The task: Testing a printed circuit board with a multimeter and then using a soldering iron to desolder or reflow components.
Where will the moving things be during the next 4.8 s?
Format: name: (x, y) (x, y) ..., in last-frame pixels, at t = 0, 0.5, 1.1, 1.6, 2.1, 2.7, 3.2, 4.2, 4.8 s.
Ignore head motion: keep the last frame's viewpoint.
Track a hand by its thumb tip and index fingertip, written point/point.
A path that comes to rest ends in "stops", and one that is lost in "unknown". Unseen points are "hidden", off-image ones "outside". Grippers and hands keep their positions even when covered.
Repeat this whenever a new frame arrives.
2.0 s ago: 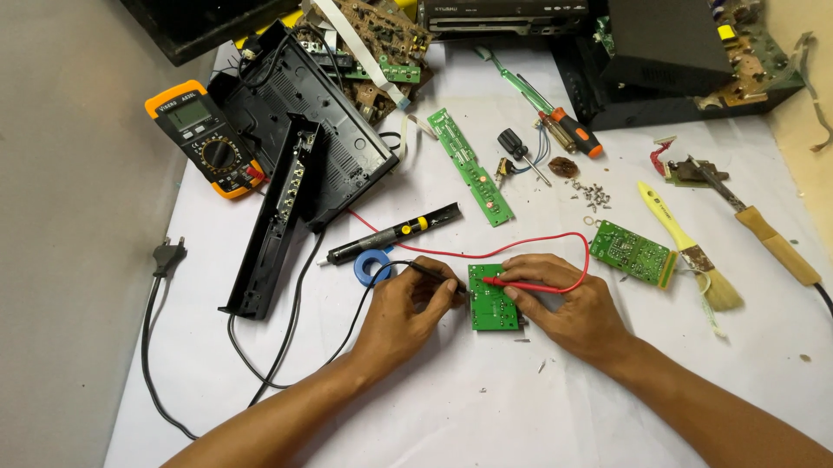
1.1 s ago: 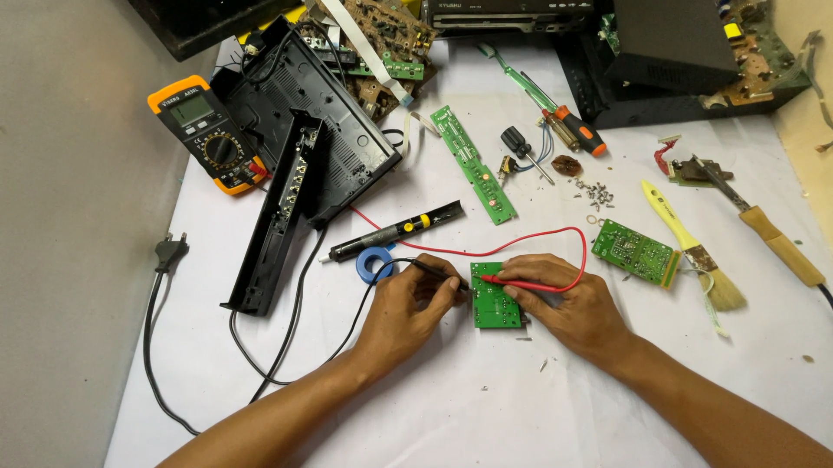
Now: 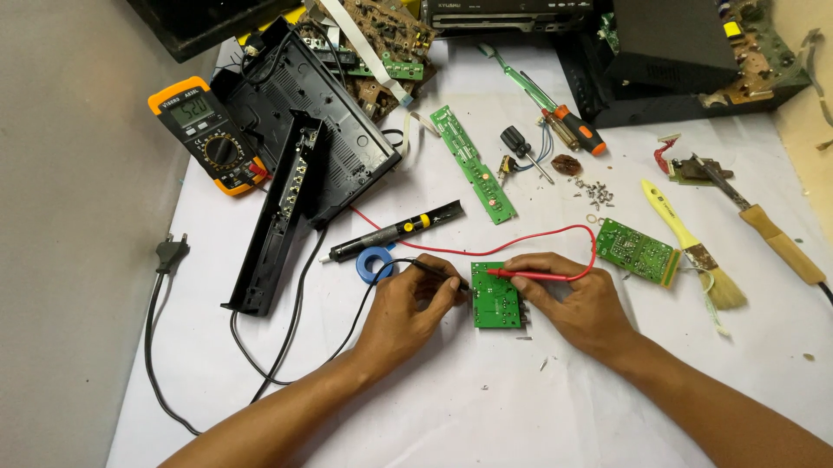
red multimeter probe: (527, 274) (554, 264) stops
right hand: (516, 280)/(510, 271) (544, 263)/(539, 264) (551, 259)/(546, 262) (545, 259)/(539, 260) (543, 260)/(538, 261) (541, 261)/(538, 262) (546, 257)/(540, 257) stops

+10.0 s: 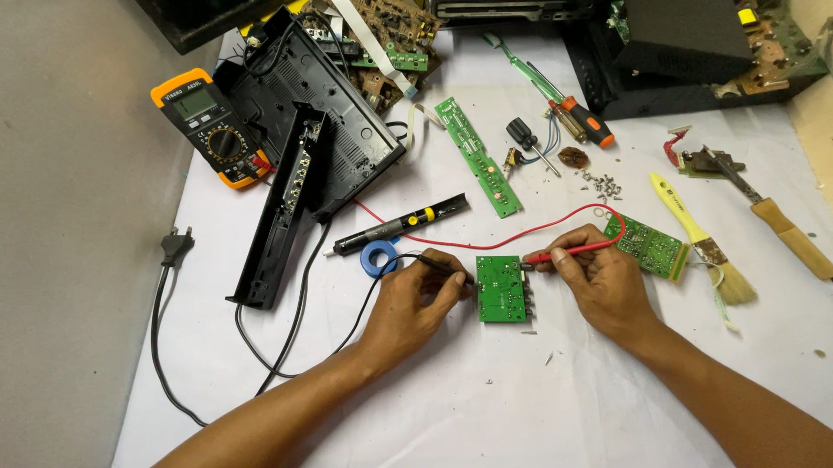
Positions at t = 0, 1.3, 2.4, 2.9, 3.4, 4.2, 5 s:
red multimeter probe: (561, 254) (543, 279) (540, 278) (541, 278) (544, 280) (540, 281) (596, 295)
black multimeter probe: (444, 268) (443, 268) (443, 268) (444, 267) (444, 268) (444, 268) (401, 260)
left hand: (464, 278)/(464, 275) (463, 278)/(465, 275) (464, 278)/(464, 275) (463, 278)/(465, 275) (464, 279)/(463, 275) (465, 278)/(465, 275) (419, 262)/(420, 259)
right hand: (557, 250)/(551, 251) (529, 279)/(526, 277) (529, 276)/(526, 274) (529, 275)/(526, 274) (531, 278)/(526, 276) (526, 279)/(523, 277) (567, 292)/(618, 308)

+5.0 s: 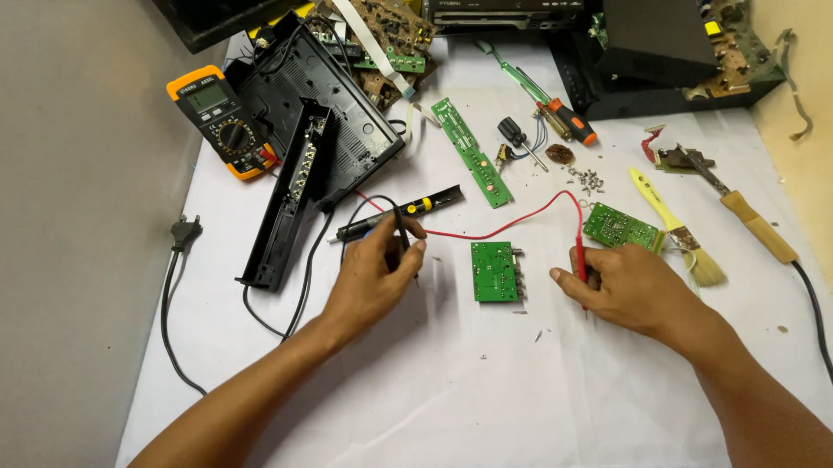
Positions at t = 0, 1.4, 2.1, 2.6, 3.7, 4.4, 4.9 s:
red multimeter probe: (581, 270) (579, 298) stops
black multimeter probe: (404, 241) (376, 249) (402, 265) (409, 266) (416, 262) stops
green circuit board with connector jacks: (495, 272) (480, 257) (484, 266) (484, 266) (507, 255) (489, 273) (488, 273)
left hand: (419, 245)/(421, 242) (392, 261)/(374, 271) (392, 280)/(382, 275) (410, 287)/(398, 292) (469, 283)/(470, 255) (460, 283)/(468, 265) (457, 282)/(460, 269)
right hand: (556, 276)/(603, 290) (440, 309)/(430, 303) (503, 337)/(497, 331) (563, 202)/(558, 193) (537, 234)/(516, 244) (520, 253)/(506, 268) (518, 255)/(514, 267)

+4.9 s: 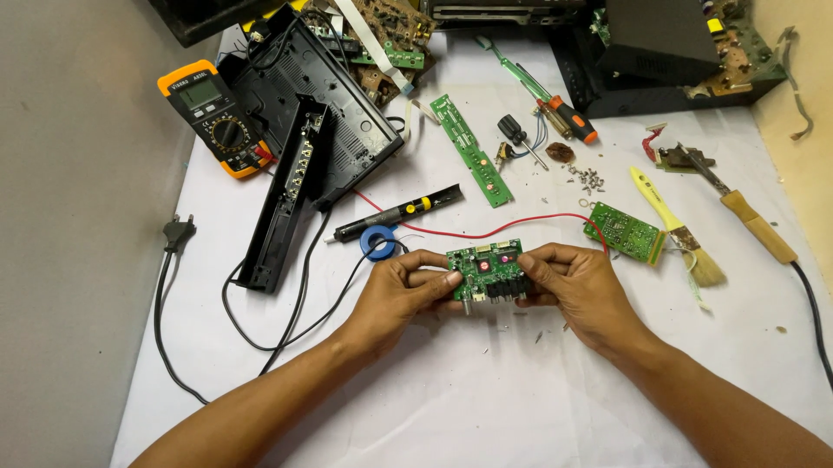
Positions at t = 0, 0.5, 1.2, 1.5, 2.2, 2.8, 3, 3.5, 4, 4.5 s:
green circuit board with connector jacks: (488, 272) (488, 270) (487, 269) (481, 267) (496, 285) (492, 283) (514, 205) (472, 139) stops
green circuit board with yellow stripe: (623, 233) (623, 233) (623, 233) (623, 233) (623, 233) (623, 233) (623, 233) (623, 233) (619, 234) (636, 220)
left hand: (456, 282)/(460, 268) (451, 278)/(452, 268) (451, 276)/(452, 265) (447, 268)/(449, 252) (448, 287)/(459, 291) (446, 276)/(461, 273) (451, 275)/(460, 266) (460, 300)/(472, 292) (457, 294)/(468, 293) (456, 285)/(463, 279)
right hand: (519, 254)/(514, 265) (522, 254)/(517, 264) (524, 256)/(515, 263) (521, 270)/(517, 251) (546, 306)/(535, 305) (531, 296)/(526, 297) (540, 225)/(543, 223) (489, 150)/(490, 156) (626, 229)/(639, 200) (629, 246)/(647, 200)

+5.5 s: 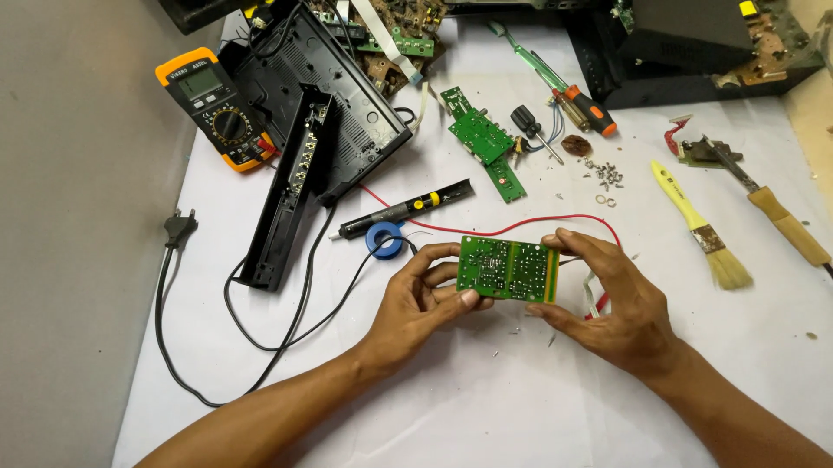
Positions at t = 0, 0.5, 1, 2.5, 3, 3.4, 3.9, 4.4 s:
left hand: (472, 296)/(469, 253) (478, 304)/(474, 258) stops

